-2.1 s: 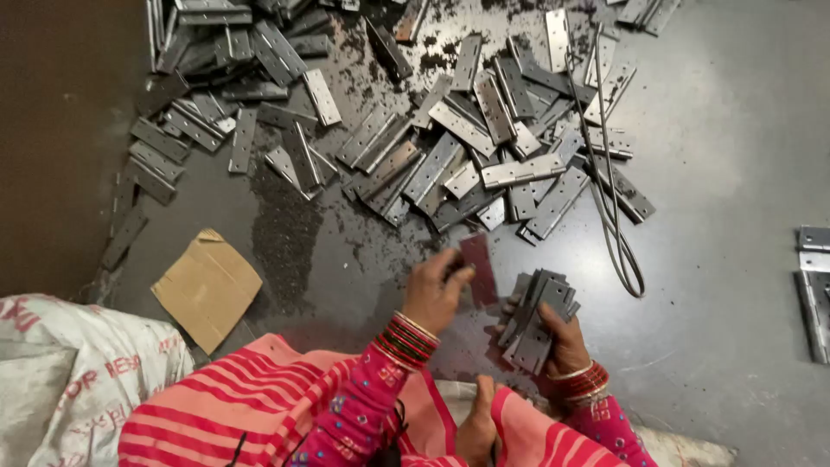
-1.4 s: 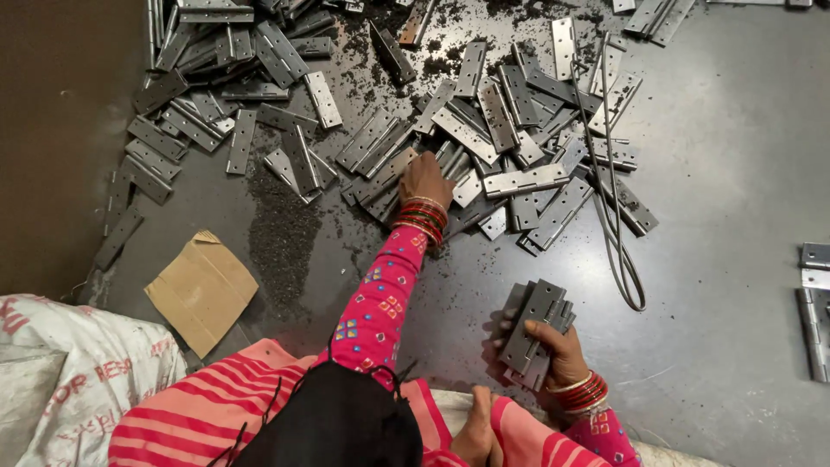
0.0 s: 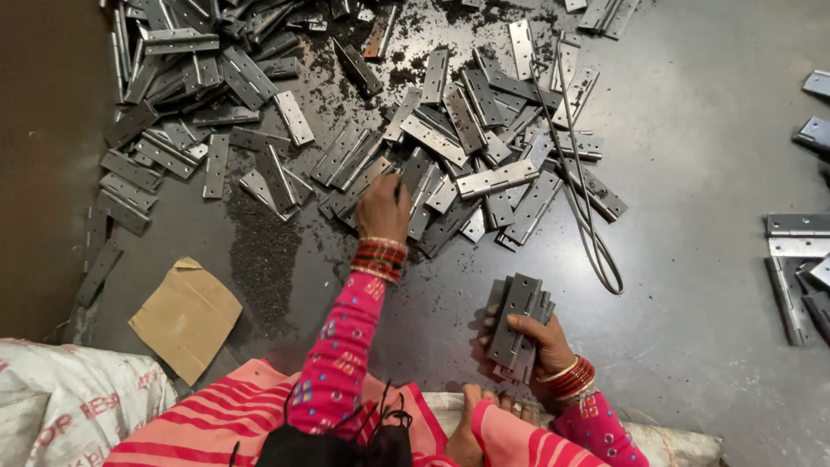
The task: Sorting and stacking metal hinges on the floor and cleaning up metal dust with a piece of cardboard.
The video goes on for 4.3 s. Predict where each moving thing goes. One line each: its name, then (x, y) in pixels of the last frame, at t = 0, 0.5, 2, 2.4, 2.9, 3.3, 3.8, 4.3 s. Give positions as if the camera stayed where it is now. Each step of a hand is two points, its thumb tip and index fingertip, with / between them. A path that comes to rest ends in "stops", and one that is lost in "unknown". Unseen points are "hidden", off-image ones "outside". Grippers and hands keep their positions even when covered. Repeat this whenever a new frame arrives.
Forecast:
stack of metal hinges: (519, 327) (513, 324) (518, 325) (528, 322) (617, 310) outside hidden hidden
folded steel hinge: (411, 175) (448, 235) (431, 263) (443, 271) (617, 296) hidden hidden hidden
left hand: (403, 190)/(397, 184) (443, 255)/(436, 235) (431, 258)/(426, 242) (453, 252)/(421, 231) (578, 315)/(580, 285) (484, 284)/(482, 262) (445, 287)/(438, 270) (359, 163)/(317, 144)
right hand: (512, 317)/(496, 309) (505, 315)/(487, 307) (510, 318)/(494, 308) (522, 311)/(504, 300) (641, 297)/(608, 278) outside (570, 238)/(596, 217) (513, 265)/(518, 261)

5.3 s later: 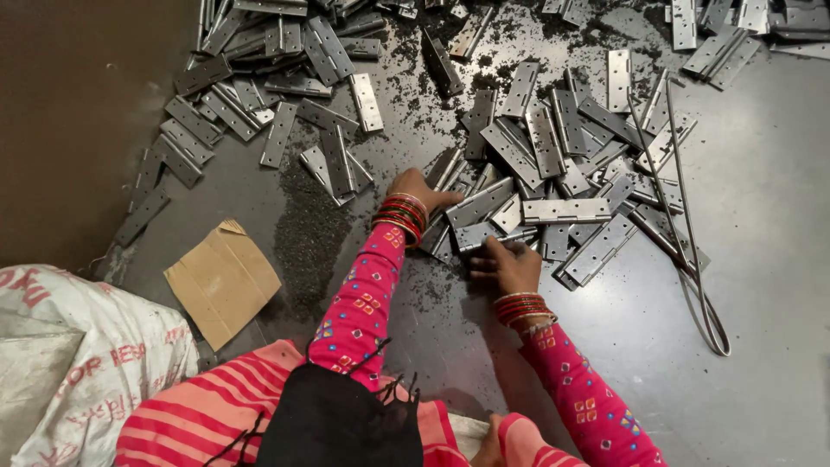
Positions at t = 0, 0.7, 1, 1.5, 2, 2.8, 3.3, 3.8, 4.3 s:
bundle of folded metal hinges: (464, 208) (480, 234) (487, 266) (497, 289) (547, 337) (558, 304) (575, 338) (573, 325) (622, 328)
left hand: (461, 202)/(418, 190) (473, 255)/(443, 217) (494, 293)/(468, 252) (493, 332)/(493, 280) (537, 356)/(543, 289) (534, 323)/(536, 281) (578, 362)/(581, 301) (580, 350)/(568, 298) (622, 351)/(617, 301)
right hand: (491, 239)/(493, 245) (497, 252)/(503, 266) (511, 277)/(503, 274) (502, 326)/(513, 289) (531, 353)/(567, 275) (543, 329)/(572, 295) (563, 349)/(594, 298) (570, 376)/(605, 302) (639, 350)/(649, 330)

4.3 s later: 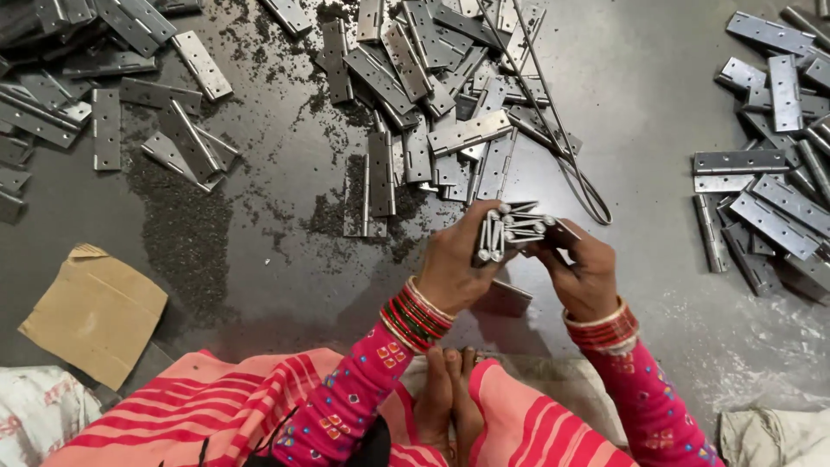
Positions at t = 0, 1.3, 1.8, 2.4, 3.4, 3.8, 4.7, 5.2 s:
bundle of folded metal hinges: (514, 231) (524, 274) (593, 260) (598, 264) (555, 253) (609, 256) (692, 248) outside
dark steel hinge: (501, 298) (501, 298) (501, 298) (501, 298) (501, 298) (501, 298) (501, 298) (542, 313)
left hand: (514, 251)/(497, 206) (514, 286)/(510, 237) (557, 277)/(569, 207) (556, 269)/(579, 223) (531, 269)/(537, 216) (563, 268)/(579, 207) (653, 293)/(664, 252) (510, 325)/(512, 314)
right hand: (532, 246)/(534, 225) (534, 287)/(538, 249) (557, 281)/(590, 238) (566, 279)/(586, 244) (531, 267)/(550, 230) (555, 270)/(601, 221) (712, 243)/(671, 226) (824, 142)/outside

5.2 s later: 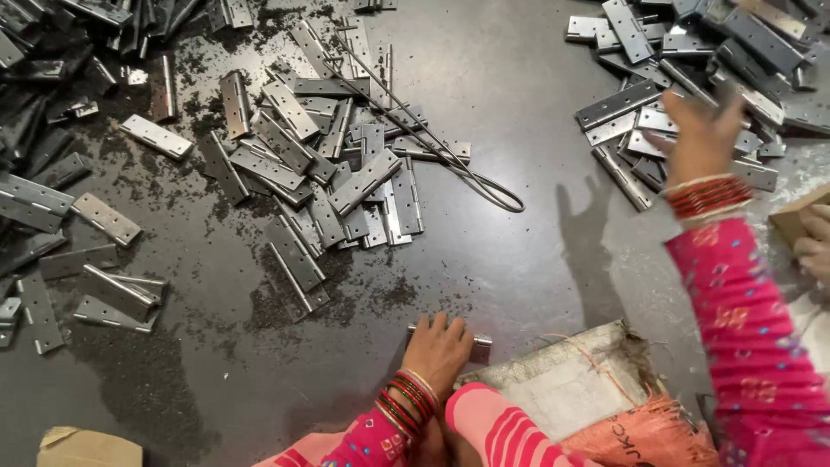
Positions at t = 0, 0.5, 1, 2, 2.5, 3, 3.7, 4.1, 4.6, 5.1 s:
dark steel hinge: (454, 345) (455, 343) (367, 318) (417, 315) (328, 348) (338, 368) (387, 342) (366, 313) (432, 302) (426, 306)
folded steel hinge: (294, 253) (294, 253) (294, 253) (294, 253) (301, 246) (241, 265) (242, 293) (346, 325) (421, 295) (429, 312)
folded steel hinge: (292, 288) (292, 288) (292, 288) (292, 288) (292, 288) (292, 288) (292, 288) (292, 288) (296, 247) (249, 259)
small stack of metal hinges: hidden hidden hidden hidden hidden hidden hidden (369, 312) (432, 297) (434, 306)
left hand: (461, 351)/(461, 339) (451, 340)/(454, 326) (360, 320)/(350, 300) (262, 268)/(259, 258) (271, 245)/(274, 229) (265, 259)/(244, 262) (217, 288)/(217, 273) (313, 302)/(312, 273) (311, 248)/(270, 247) (252, 265)/(240, 259)
right hand: (668, 100)/(730, 85) (509, 264)/(520, 236) (385, 327)/(380, 308) (425, 287)/(424, 287) (307, 340)/(325, 298) (322, 355)/(339, 296) (373, 326)/(384, 328) (356, 324)/(358, 305) (421, 294)/(423, 289) (423, 296)/(426, 295)

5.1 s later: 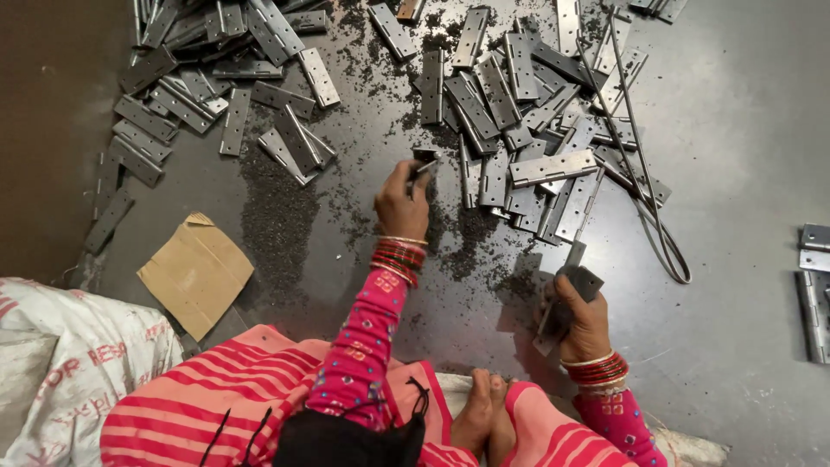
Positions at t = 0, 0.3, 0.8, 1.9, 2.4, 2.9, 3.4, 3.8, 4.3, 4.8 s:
folded steel hinge: (423, 169) (420, 196) (536, 258) hidden hidden hidden hidden hidden hidden hidden
small stack of metal hinges: (567, 296) (563, 298) (557, 274) (650, 298) (595, 310) (558, 305) outside hidden hidden hidden
folded steel hinge: hidden (467, 173) (467, 173) (424, 214) (352, 211) (544, 286) hidden hidden hidden hidden
left hand: (421, 176)/(415, 165) (404, 176)/(404, 167) (540, 272)/(524, 238) (427, 225)/(413, 217) (357, 216)/(344, 213) (541, 266)/(535, 255) (511, 259)/(526, 239) (523, 271)/(526, 239) (460, 222)/(463, 214) (321, 456)/(336, 366)
right hand: (562, 281)/(560, 281) (560, 289)/(553, 279) (543, 268)/(543, 260) (639, 276)/(645, 272) (589, 287)/(588, 285) (567, 283)/(547, 279) outside (754, 201)/(801, 184) (610, 281)/(627, 255) (769, 391)/(798, 334)

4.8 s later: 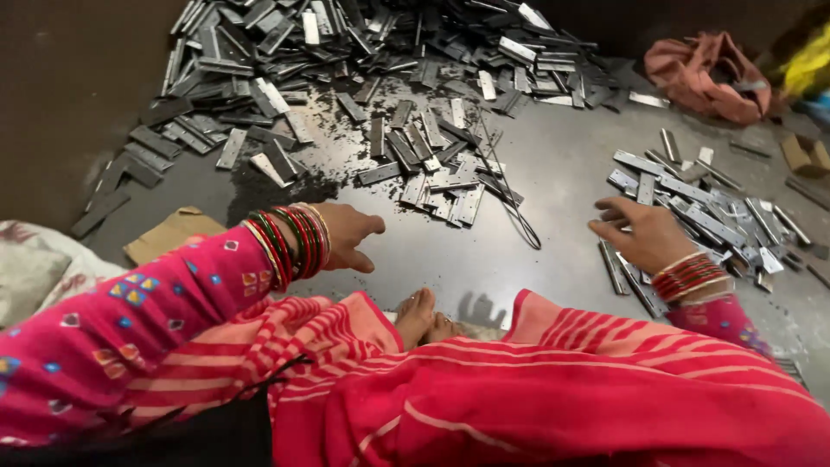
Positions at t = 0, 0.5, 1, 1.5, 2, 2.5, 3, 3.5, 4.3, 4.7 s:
bunch of metal hinges: hidden hidden hidden hidden (448, 219) (448, 219) (421, 206) (420, 213) (414, 217) (407, 225)
left hand: (373, 264)/(383, 220) (378, 296)/(378, 286) (353, 276)/(353, 234) (354, 292)/(349, 254) (354, 264)/(352, 243) (389, 210)/(371, 207) (406, 196)/(389, 202) (402, 207)/(383, 206) (409, 210)/(383, 209) (401, 219)/(392, 220)
right hand: (592, 228)/(598, 208) (562, 233)/(574, 196) (422, 416)/(404, 390) (408, 403)/(399, 387) (453, 300)/(463, 300) (444, 214)/(459, 212) (414, 177)/(433, 157) (411, 188)/(427, 174) (426, 210)/(426, 196) (408, 225)/(416, 212)

